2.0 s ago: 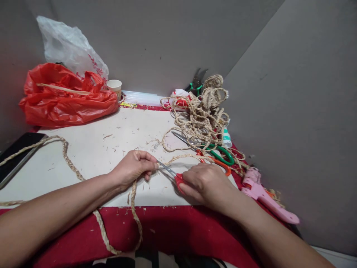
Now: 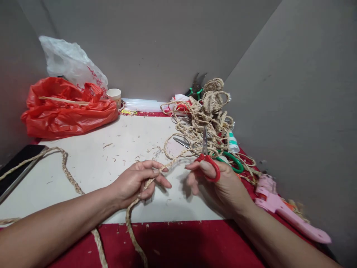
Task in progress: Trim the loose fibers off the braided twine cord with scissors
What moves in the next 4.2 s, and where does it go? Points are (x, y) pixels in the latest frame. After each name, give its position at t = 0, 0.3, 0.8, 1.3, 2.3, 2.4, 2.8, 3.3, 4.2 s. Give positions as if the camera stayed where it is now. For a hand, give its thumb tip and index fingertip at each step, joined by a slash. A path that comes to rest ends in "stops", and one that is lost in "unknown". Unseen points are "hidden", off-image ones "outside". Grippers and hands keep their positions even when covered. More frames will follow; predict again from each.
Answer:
red-handled scissors: (205, 156) (186, 181) (189, 196) (185, 197) (184, 192) (184, 192) (183, 196) (183, 194) (187, 193)
braided twine cord: (157, 173) (157, 168) (161, 169) (160, 170) (162, 171) (162, 171) (159, 165) (161, 169) (157, 164)
right hand: (196, 163)/(185, 170) (189, 186)/(187, 209) (194, 197)/(200, 226) (191, 200)/(193, 227) (188, 189)/(201, 216) (189, 191)/(202, 216) (193, 195)/(199, 225) (192, 193)/(197, 222) (193, 195)/(200, 221)

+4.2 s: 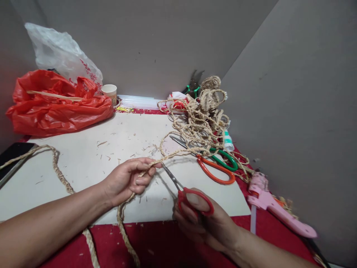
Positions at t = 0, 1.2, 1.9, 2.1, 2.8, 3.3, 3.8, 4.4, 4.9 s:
red-handled scissors: (182, 193) (198, 160) (207, 158) (217, 153) (237, 155) (205, 163) (202, 160) (186, 194) (184, 195)
braided twine cord: (153, 164) (167, 178) (169, 184) (166, 180) (164, 181) (175, 191) (164, 173) (161, 168) (160, 169)
left hand: (152, 169)/(158, 168) (160, 187)/(169, 181) (171, 188)/(172, 194) (164, 176)/(168, 187) (162, 173)/(161, 174) (175, 195)/(177, 208) (165, 177)/(167, 179) (162, 171)/(163, 172) (161, 173)/(162, 172)
right hand: (189, 195)/(195, 221) (205, 169)/(182, 176) (216, 160)/(198, 170) (225, 157)/(209, 167) (248, 151)/(233, 163) (210, 173)/(191, 184) (208, 166)/(187, 176) (196, 189)/(189, 226) (192, 193)/(190, 232)

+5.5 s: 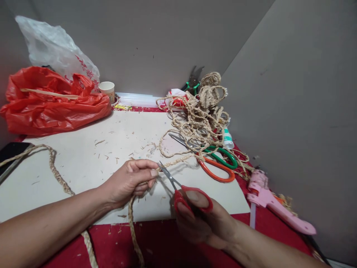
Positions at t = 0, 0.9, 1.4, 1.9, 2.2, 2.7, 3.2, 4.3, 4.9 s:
red-handled scissors: (178, 192) (183, 192) (200, 159) (208, 157) (199, 166) (212, 148) (161, 120) (171, 171) (169, 176)
braided twine cord: (158, 169) (157, 165) (159, 168) (162, 173) (168, 180) (164, 174) (149, 156) (147, 158) (149, 161)
left hand: (160, 172)/(160, 171) (157, 168)/(160, 167) (157, 172)/(159, 172) (159, 173)/(159, 162) (158, 192)/(167, 186) (162, 175)/(170, 183) (152, 163)/(157, 164) (149, 161)/(154, 160) (153, 163)/(153, 167)
right hand: (186, 191)/(192, 220) (187, 193)/(203, 216) (206, 161)/(203, 180) (208, 160)/(199, 172) (198, 173)/(185, 183) (212, 146)/(202, 160) (151, 122)/(154, 132) (175, 178)/(191, 183) (174, 183)/(184, 184)

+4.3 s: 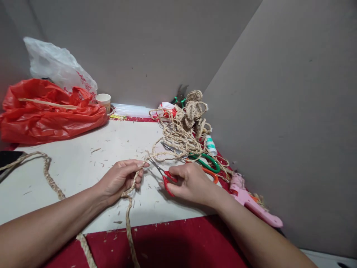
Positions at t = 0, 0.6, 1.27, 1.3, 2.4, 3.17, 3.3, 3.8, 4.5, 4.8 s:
red-handled scissors: (165, 176) (162, 181) (160, 183) (160, 183) (166, 167) (158, 176) (158, 177) (160, 179) (159, 178) (165, 169)
left hand: (144, 166)/(149, 166) (148, 168)/(148, 172) (148, 169)/(146, 173) (148, 169)/(146, 173) (148, 168)/(147, 173) (144, 164)/(147, 172) (144, 163)/(148, 173) (146, 166)/(150, 174) (145, 164)/(148, 172) (144, 164)/(149, 171)
right hand: (168, 183)/(182, 186) (167, 187)/(176, 188) (164, 189)/(175, 192) (164, 189)/(174, 192) (157, 177)/(170, 187) (159, 183)/(167, 183) (160, 184)/(168, 183) (164, 183)/(172, 188) (162, 185)/(171, 187) (166, 175)/(174, 184)

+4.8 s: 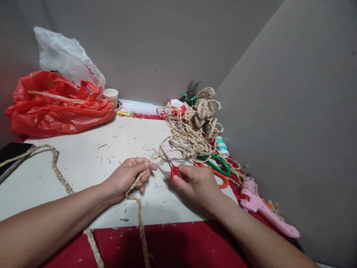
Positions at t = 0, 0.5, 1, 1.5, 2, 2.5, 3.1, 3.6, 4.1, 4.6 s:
red-handled scissors: (173, 169) (186, 149) (260, 84) hidden (133, 84) (180, 102) (176, 73) (219, 134) (162, 200) (164, 198)
braided twine cord: (150, 164) (156, 167) (171, 188) hidden (105, 144) (143, 132) (135, 137) (141, 154) (144, 175) (144, 174)
left hand: (152, 163)/(157, 170) (157, 168)/(161, 176) (166, 186)/(169, 215) unknown
right hand: (174, 175)/(183, 185) (183, 151)/(174, 154) (264, 54)/(259, 101) unknown

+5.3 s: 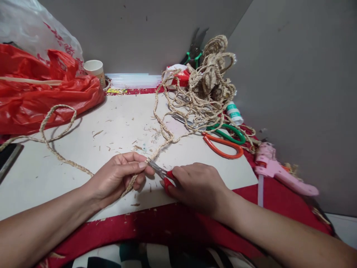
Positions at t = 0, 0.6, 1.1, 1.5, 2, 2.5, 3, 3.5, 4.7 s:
red-handled scissors: (165, 175) (169, 171) (164, 171) (162, 175) (168, 173) (173, 171) (170, 175) (166, 177) (164, 175)
left hand: (150, 165)/(148, 167) (148, 164)/(145, 162) (144, 165)/(145, 163) (143, 167)/(143, 165) (144, 165)/(144, 162) (147, 162)/(142, 169) (146, 161)/(147, 172) (151, 164)/(149, 172) (149, 168)/(146, 169)

